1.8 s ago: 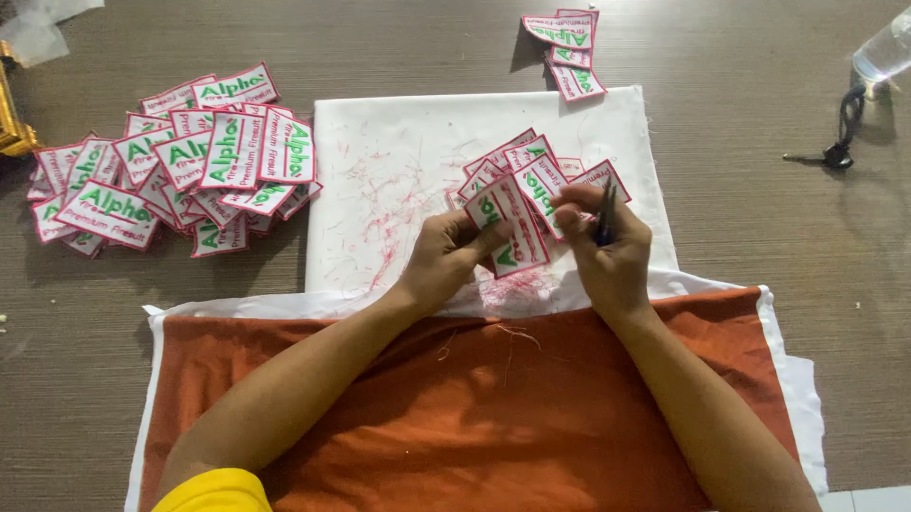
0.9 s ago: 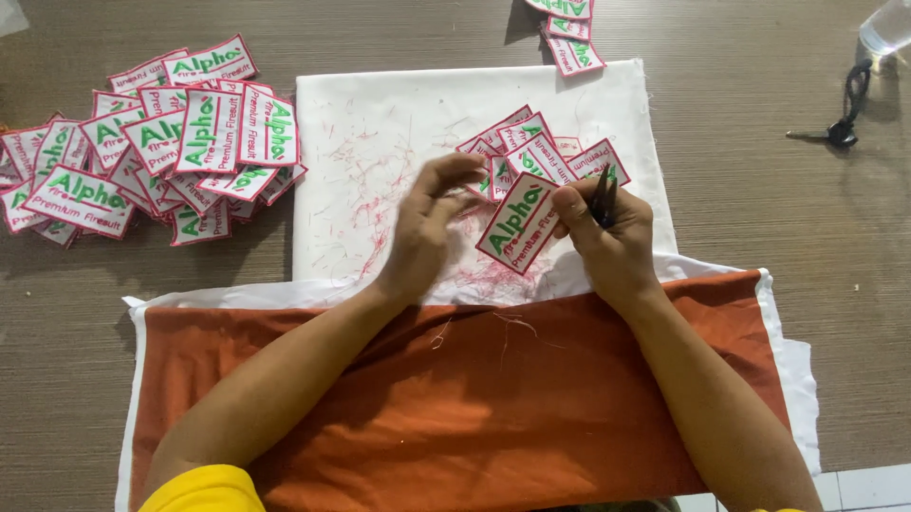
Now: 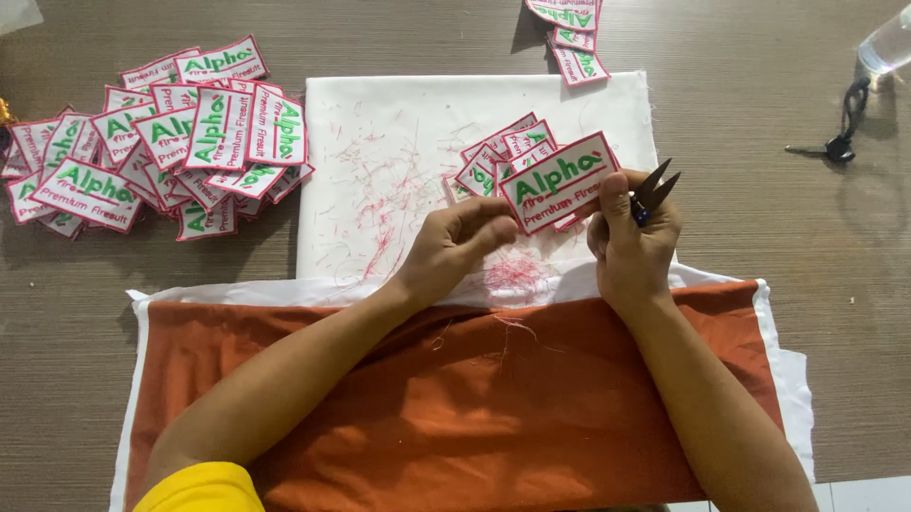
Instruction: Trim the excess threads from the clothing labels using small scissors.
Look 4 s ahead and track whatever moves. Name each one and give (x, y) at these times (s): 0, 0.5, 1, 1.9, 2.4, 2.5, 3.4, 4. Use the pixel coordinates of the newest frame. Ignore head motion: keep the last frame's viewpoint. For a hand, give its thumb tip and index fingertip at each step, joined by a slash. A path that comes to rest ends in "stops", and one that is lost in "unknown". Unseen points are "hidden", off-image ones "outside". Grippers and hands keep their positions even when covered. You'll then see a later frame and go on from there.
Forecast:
white Alpha label with red border: (561, 182) (519, 195) (525, 210) (525, 219) (522, 221) (522, 222) (519, 229) (518, 228)
small black thread snips: (648, 195) (600, 205) (544, 221) (535, 221) (547, 227) (552, 227) (548, 230) (545, 231)
left hand: (516, 224)/(526, 207) (496, 206)/(500, 200) (492, 211)/(497, 192) (491, 218)/(501, 203) (488, 214)/(500, 203) (489, 214)/(501, 203) (492, 220)/(502, 212) (486, 219)/(498, 210)
right hand: (621, 178)/(596, 181) (564, 198)/(557, 210) (518, 223)/(547, 196) (519, 221)/(536, 210) (517, 224)/(545, 206) (523, 223)/(552, 205) (520, 229)/(542, 211) (516, 225)/(540, 208)

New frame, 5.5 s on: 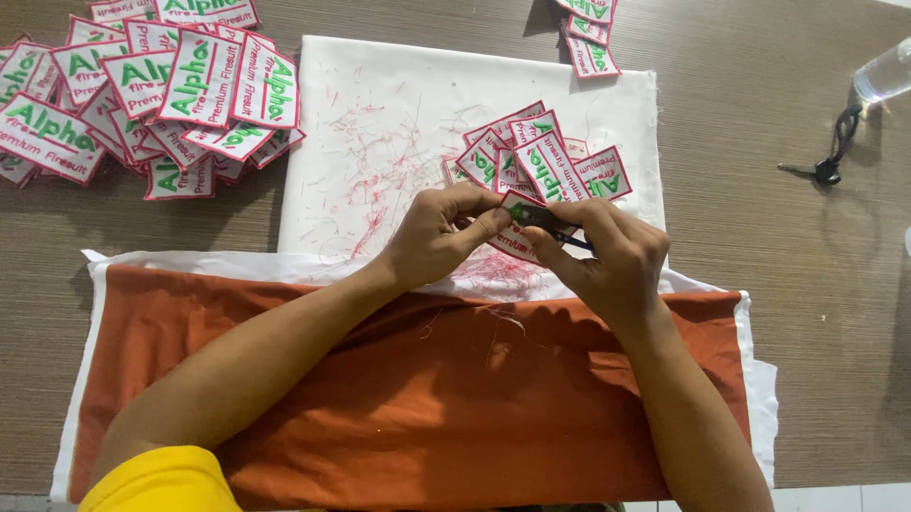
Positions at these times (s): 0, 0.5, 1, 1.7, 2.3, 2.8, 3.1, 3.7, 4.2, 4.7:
white Alpha label with red border: (530, 228) (532, 223) (532, 211) (532, 206) (529, 205) (530, 207) (532, 212) (534, 219) (535, 213) (547, 233)
small black thread snips: (557, 228) (580, 217) (588, 213) (551, 212) (566, 204) (557, 210) (562, 224) (565, 221) (589, 217) (598, 216)
left hand: (505, 211)/(515, 204) (502, 214)/(516, 199) (504, 199)/(510, 189) (508, 202)/(514, 189) (505, 204)/(509, 189) (505, 204)/(510, 188) (505, 207)/(511, 194) (510, 209)/(511, 164) (508, 203)/(506, 150) (516, 220)/(528, 183)
right hand: (527, 226)/(551, 211) (543, 214)/(570, 196) (569, 213)/(589, 200) (528, 217)/(552, 191) (542, 205)/(569, 181) (534, 207)/(558, 190) (528, 219)/(555, 196) (535, 219)/(557, 199) (559, 212)/(577, 196) (554, 196)/(573, 173)

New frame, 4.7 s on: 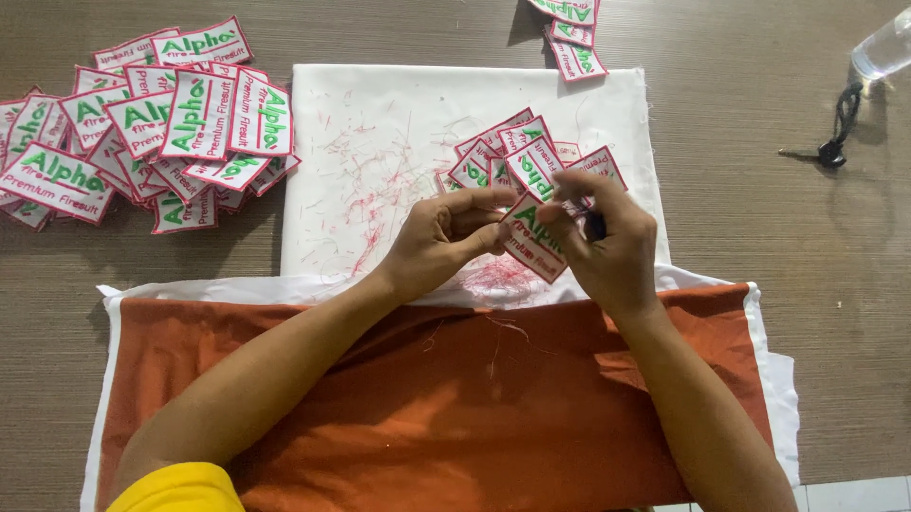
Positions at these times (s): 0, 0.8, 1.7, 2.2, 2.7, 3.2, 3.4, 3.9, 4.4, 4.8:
white Alpha label with red border: (538, 238) (540, 237) (505, 256) (516, 249) (532, 248) (531, 244) (530, 244) (525, 230) (523, 200) (522, 207)
small black thread snips: (587, 218) (585, 217) (584, 218) (578, 223) (549, 226) (550, 221) (556, 222) (570, 220) (539, 219) (539, 221)
left hand: (506, 227)/(516, 190) (511, 218)/(511, 200) (498, 211)/(504, 202) (498, 206)/(507, 194) (501, 220)/(509, 204) (499, 220)/(508, 204) (497, 218)/(508, 203) (495, 211)/(501, 192) (492, 199)/(493, 190) (501, 209)/(504, 197)
right hand: (541, 201)/(558, 177) (562, 197)/(561, 206) (557, 210)/(568, 205) (549, 224)/(576, 203) (524, 225)/(548, 213) (519, 224)/(546, 207) (532, 220)/(554, 213) (537, 215)/(544, 223) (518, 219)/(541, 209) (518, 221)/(540, 214)

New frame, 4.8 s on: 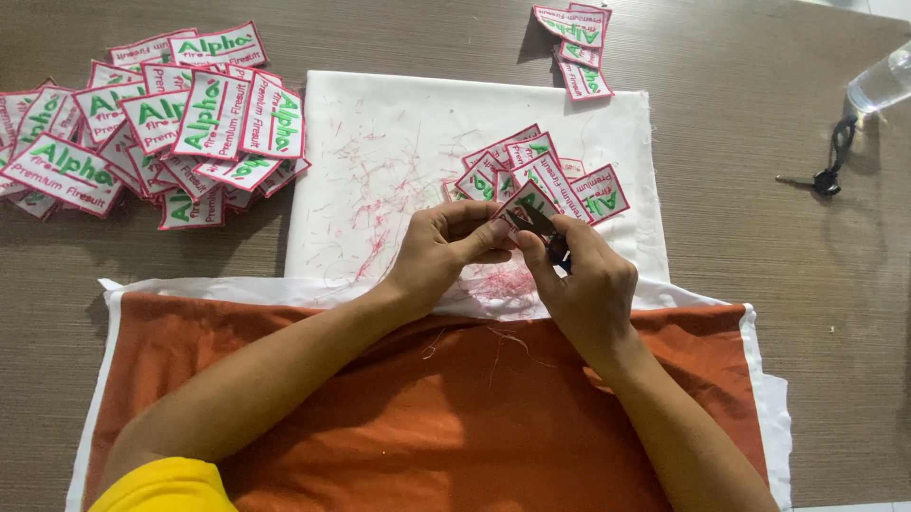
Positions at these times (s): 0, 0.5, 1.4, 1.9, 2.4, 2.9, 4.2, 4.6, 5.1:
white Alpha label with red border: (530, 220) (531, 230) (534, 228) (533, 222) (534, 246) (527, 245) (527, 186) (527, 186) (545, 202)
small black thread snips: (545, 235) (549, 238) (561, 241) (567, 244) (574, 243) (561, 253) (563, 243) (559, 245) (590, 225)
left hand: (509, 221)/(511, 210) (505, 222)/(512, 211) (495, 220)/(508, 210) (501, 222)/(511, 210) (517, 244)/(523, 226) (522, 237)/(527, 241) (501, 219)/(506, 219) (508, 227)/(515, 220) (528, 261)/(527, 228)
right hand: (525, 234)/(546, 228) (524, 237)/(544, 237) (536, 237)/(561, 243) (535, 232)/(554, 248) (541, 224)/(539, 221) (527, 241)/(537, 240) (534, 242)/(561, 235) (534, 238)/(551, 242) (552, 221)/(553, 240)

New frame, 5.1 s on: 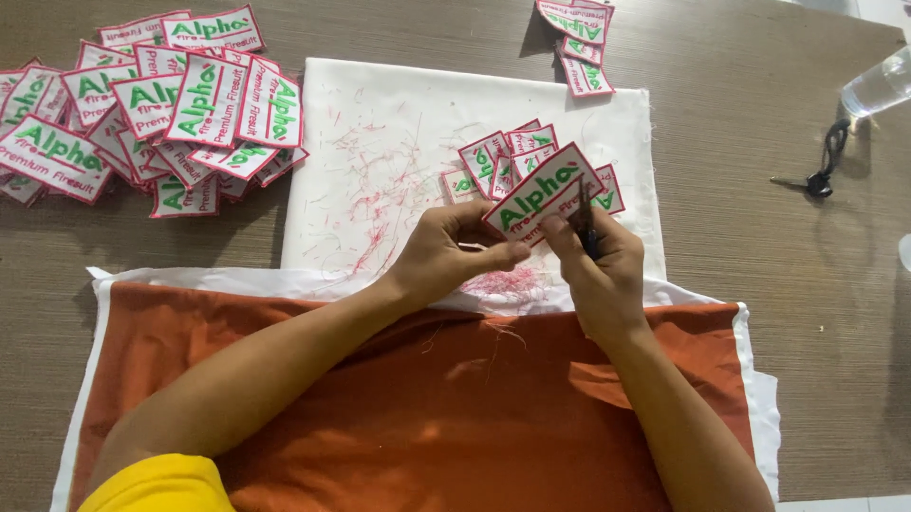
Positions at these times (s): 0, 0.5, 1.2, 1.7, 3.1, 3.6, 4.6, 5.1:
white Alpha label with red border: (542, 196) (527, 196) (516, 196) (521, 196) (502, 209) (501, 206) (501, 206) (492, 181)
small black thread snips: (587, 220) (577, 214) (546, 225) (556, 232) (559, 226) (554, 232) (556, 238) (612, 212)
left hand: (524, 255)/(524, 223) (501, 209)/(508, 191) (505, 212)/(503, 188) (506, 213)/(492, 166) (502, 232)/(506, 198) (516, 226)/(514, 192) (513, 221)/(516, 194) (486, 194)/(489, 174)
right hand: (549, 216)/(549, 235) (581, 211)/(571, 219) (526, 227)/(555, 209) (536, 225)/(551, 218) (536, 228)/(569, 215) (530, 232)/(553, 222) (530, 229)/(551, 228) (586, 197)/(570, 227)

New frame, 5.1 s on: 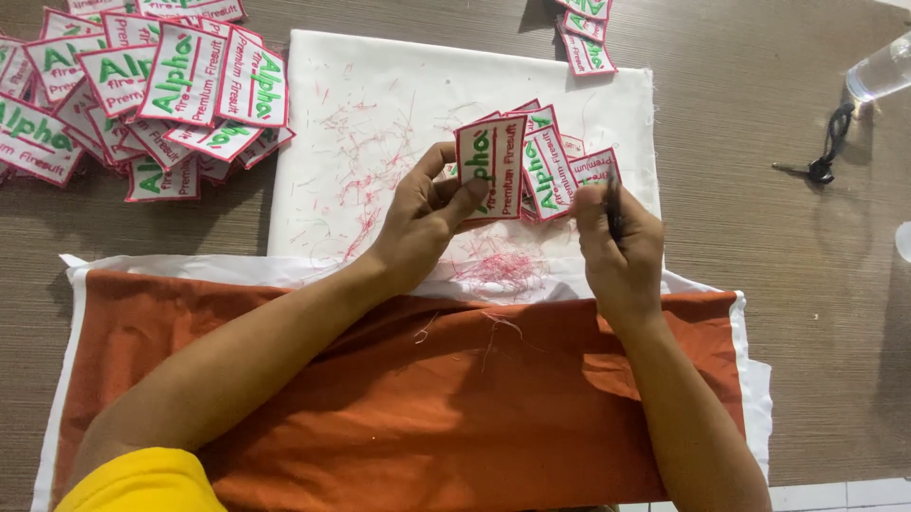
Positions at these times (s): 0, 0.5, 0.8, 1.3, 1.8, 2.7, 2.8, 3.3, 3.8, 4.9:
white Alpha label with red border: (491, 168) (490, 163) (495, 170) (498, 173) (506, 184) (507, 188) (507, 186) (501, 192) stops
small black thread snips: (615, 202) (604, 197) (570, 214) (569, 210) (548, 214) (554, 233) (572, 228) (559, 227) (573, 222) (554, 232)
left hand: (485, 182)/(488, 160) (489, 177)/(492, 162) (493, 180)/(495, 168) (494, 187)/(491, 173) (506, 197)/(511, 182) (502, 195)/(507, 185) (504, 193)/(508, 181) (516, 217)/(513, 187) (507, 215)/(506, 175) (511, 219)/(510, 186)
right hand: (589, 186)/(571, 217) (586, 190)/(565, 222) (547, 206)/(529, 209) (563, 210)/(564, 204) (529, 214)/(551, 198) (531, 227)/(553, 224) (545, 218)/(560, 217) (532, 227)/(557, 214) (548, 220)/(566, 214) (529, 233)/(555, 218)

